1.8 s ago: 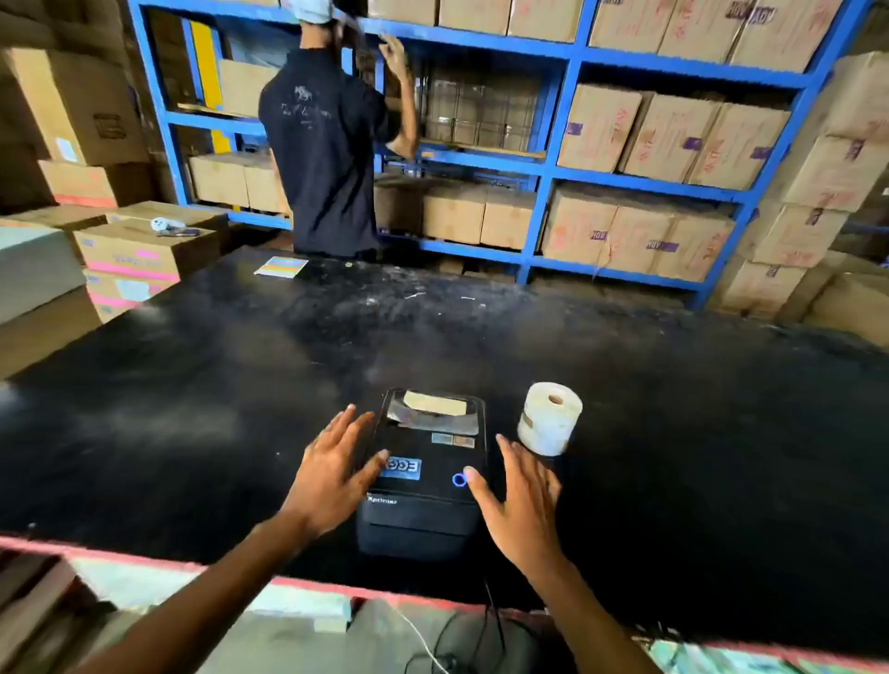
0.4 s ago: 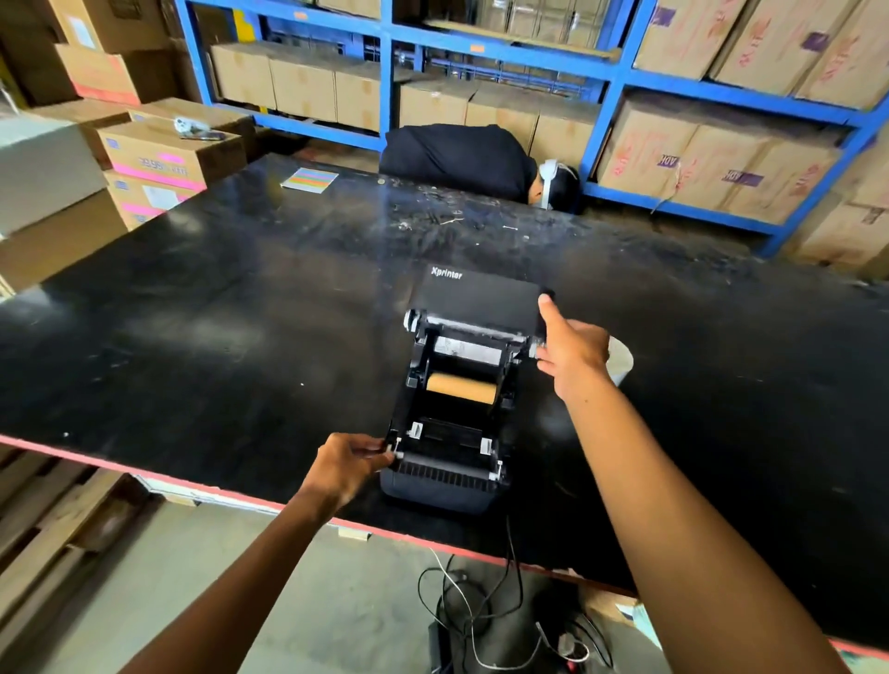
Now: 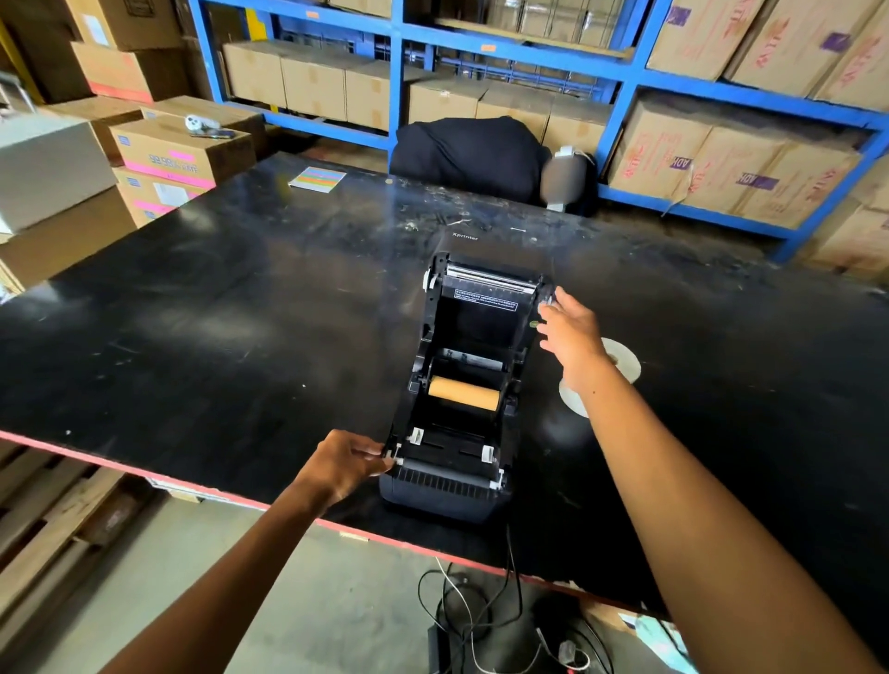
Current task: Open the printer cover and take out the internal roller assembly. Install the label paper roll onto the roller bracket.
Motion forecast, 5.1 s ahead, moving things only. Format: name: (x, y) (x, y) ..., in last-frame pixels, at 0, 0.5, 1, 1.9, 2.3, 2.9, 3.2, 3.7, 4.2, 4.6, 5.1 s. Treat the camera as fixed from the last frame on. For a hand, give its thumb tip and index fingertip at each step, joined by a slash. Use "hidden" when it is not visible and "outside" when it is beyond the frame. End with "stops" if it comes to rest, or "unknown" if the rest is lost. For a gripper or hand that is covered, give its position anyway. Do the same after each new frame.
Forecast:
white label paper roll: (611, 371) (611, 371) (611, 371) (611, 371) (611, 371) (611, 371) (611, 371) (611, 371) (601, 369) (639, 381) (677, 380)
brown cardboard core: (464, 393) (464, 391) (470, 381) (689, 498) (673, 479) (607, 426) (607, 470) (608, 479) stops
black roller spindle: hidden (503, 396) (515, 384) (640, 482) (629, 469) (676, 474) (624, 505) stops
black spindle end plate: hidden (423, 385) (425, 374) (588, 445) (592, 436) (582, 434) stops
brown tape strip: (572, 378) (572, 378) (572, 378) (572, 378) (572, 378) hidden hidden hidden hidden (634, 361) (700, 368)
left hand: (393, 465)/(382, 451) (393, 464)/(382, 450) (423, 405)/(403, 369) (591, 453)/(596, 430) (607, 444)/(600, 430) (588, 437)/(585, 423) (592, 486)/(587, 464) (580, 372)/(578, 380) (563, 356)/(573, 384) (602, 357)/(594, 389) (674, 358)/(664, 374)
right hand: (539, 308)/(555, 292) (488, 410)/(502, 391) (505, 392)/(507, 385) (729, 511)/(726, 497) (708, 487)/(700, 477) (713, 475)/(706, 467) (661, 506)/(659, 501) (653, 405)/(656, 391) (590, 369)/(607, 361) (662, 363)/(662, 376) (737, 389)/(732, 377)

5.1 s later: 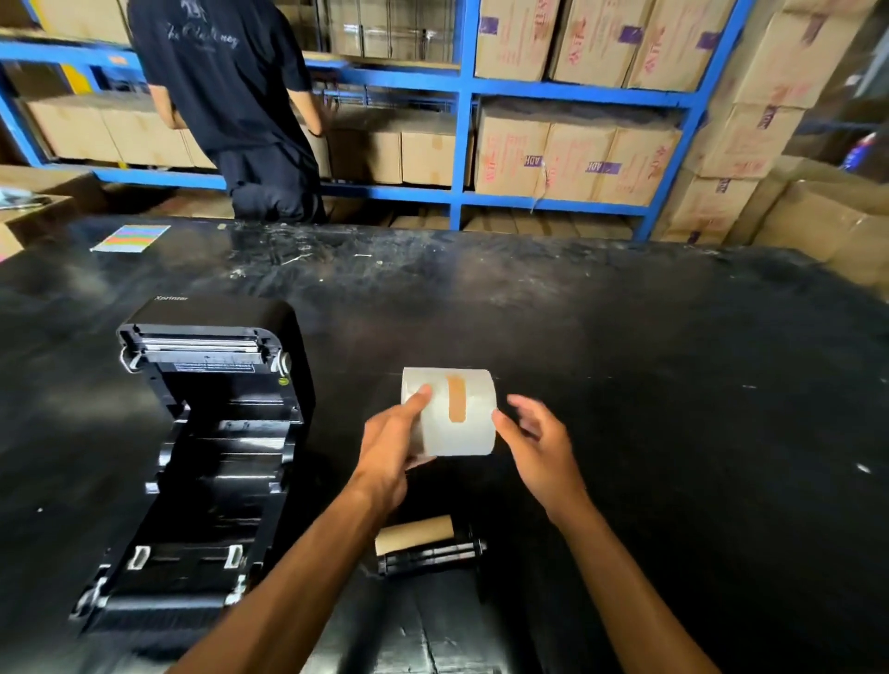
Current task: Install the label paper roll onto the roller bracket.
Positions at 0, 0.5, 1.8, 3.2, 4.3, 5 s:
white label paper roll: (449, 411) (440, 417) (396, 462) (396, 421) (465, 402) (484, 440)
black roller spindle: (432, 557) (432, 557) (432, 557) (471, 421) (416, 383) (434, 423)
black spindle end plate: (395, 480) (395, 480) (395, 480) (395, 480) (395, 480) (414, 412)
brown tape strip: (457, 397) (459, 427) hidden (526, 558) stops
left hand: (430, 391)/(437, 406) (444, 406)/(434, 410) (376, 441)/(380, 450) (368, 408)/(366, 399) (392, 409)/(388, 400) (415, 434)/(409, 421)
right hand: (497, 413)/(502, 396) (469, 407)/(473, 403) (469, 543)/(486, 541) (488, 418)/(489, 405) (496, 375)/(478, 379) (518, 416)/(493, 420)

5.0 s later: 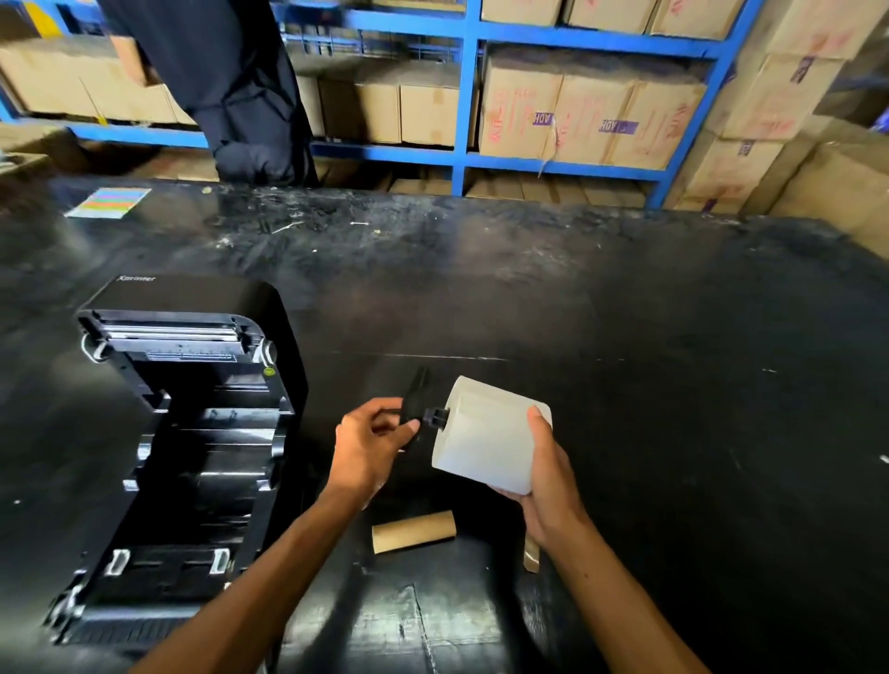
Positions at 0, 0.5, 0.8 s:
white label paper roll: (490, 434) (487, 437) (473, 445)
black spindle end plate: (414, 403) (423, 415) (419, 427)
left hand: (415, 426)/(409, 412) (421, 450)/(415, 404) (406, 462)/(410, 417)
right hand: (528, 411)/(501, 414) (523, 411)/(505, 403) (509, 421)/(494, 406)

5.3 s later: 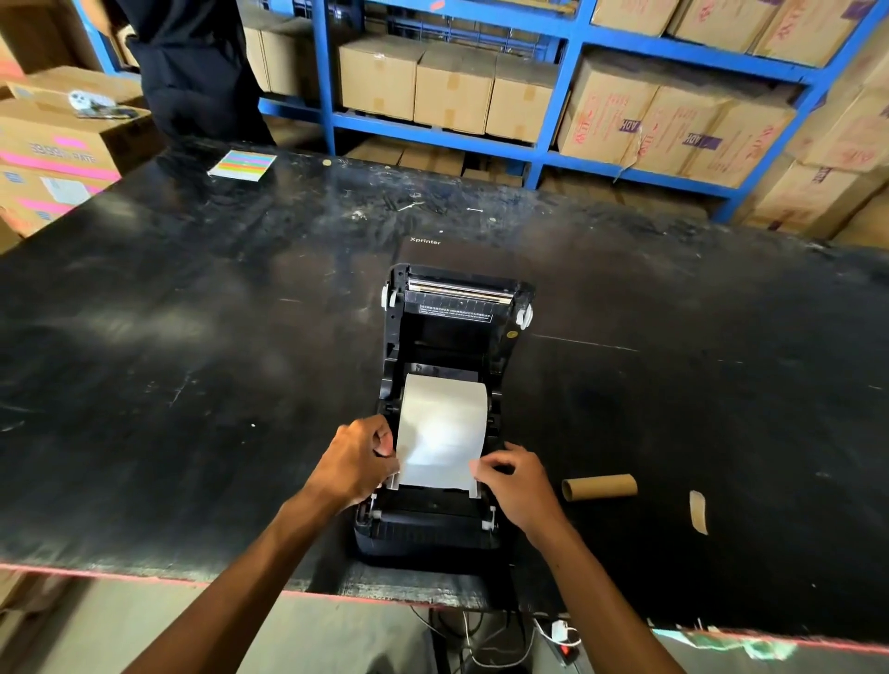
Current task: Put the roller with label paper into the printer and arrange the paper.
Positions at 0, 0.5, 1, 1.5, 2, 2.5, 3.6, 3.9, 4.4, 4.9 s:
white label paper roll: (443, 424) (441, 423) (442, 422) (441, 423) (443, 423) (441, 423) (446, 431) (452, 446) (456, 470) (447, 463)
left hand: (390, 462)/(385, 455) (392, 458)/(386, 455) (392, 457)/(386, 455) (387, 461)/(382, 460) (390, 459)/(385, 460) (393, 456)/(386, 455) (397, 526)/(404, 520) (388, 559)/(400, 550) (376, 620)/(392, 609) (348, 507)/(364, 534)
right hand: (473, 465)/(472, 481) (471, 469)/(470, 482) (468, 466)/(479, 496) (472, 467)/(475, 492) (474, 458)/(473, 475) (475, 462)/(470, 469) (463, 526)/(455, 534) (460, 560)/(454, 567) (456, 624)/(456, 628) (465, 570)/(464, 573)

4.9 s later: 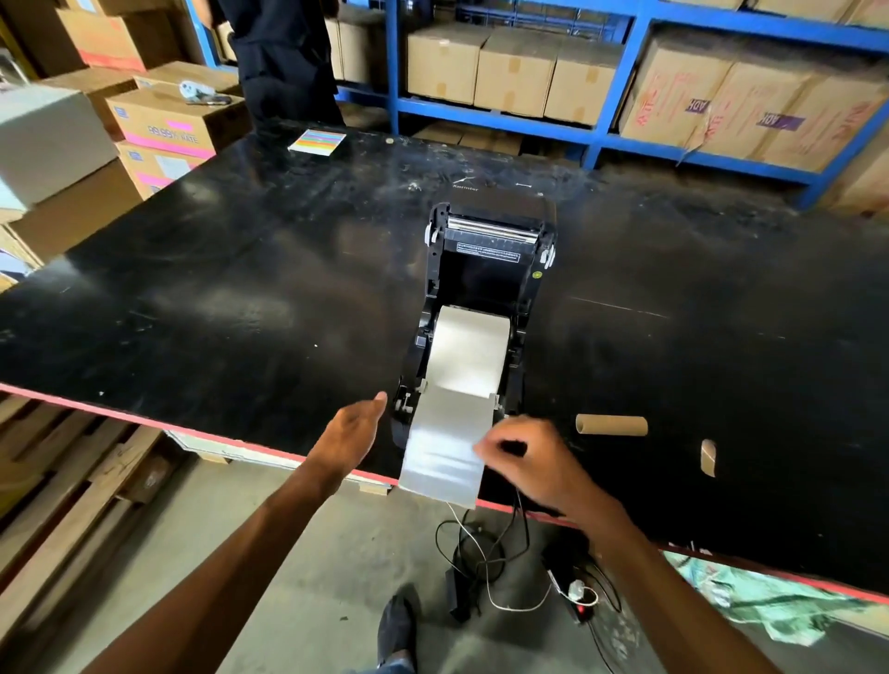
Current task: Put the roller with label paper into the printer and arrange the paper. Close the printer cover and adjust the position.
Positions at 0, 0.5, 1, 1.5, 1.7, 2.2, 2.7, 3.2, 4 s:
black label printer with hinged cover: (472, 333) (473, 332) (463, 354) (466, 371) stops
left hand: (387, 392)/(398, 416) (382, 373)/(398, 413) (365, 371)/(370, 392) (398, 362)/(381, 382) (397, 368)/(389, 389) (397, 378)/(406, 416) (394, 377)/(404, 411) stops
right hand: (475, 446)/(475, 452) (505, 224)/(515, 203) (496, 329)/(514, 294) (479, 408)/(520, 351) (504, 391)/(528, 366) (503, 405)/(499, 390) stops

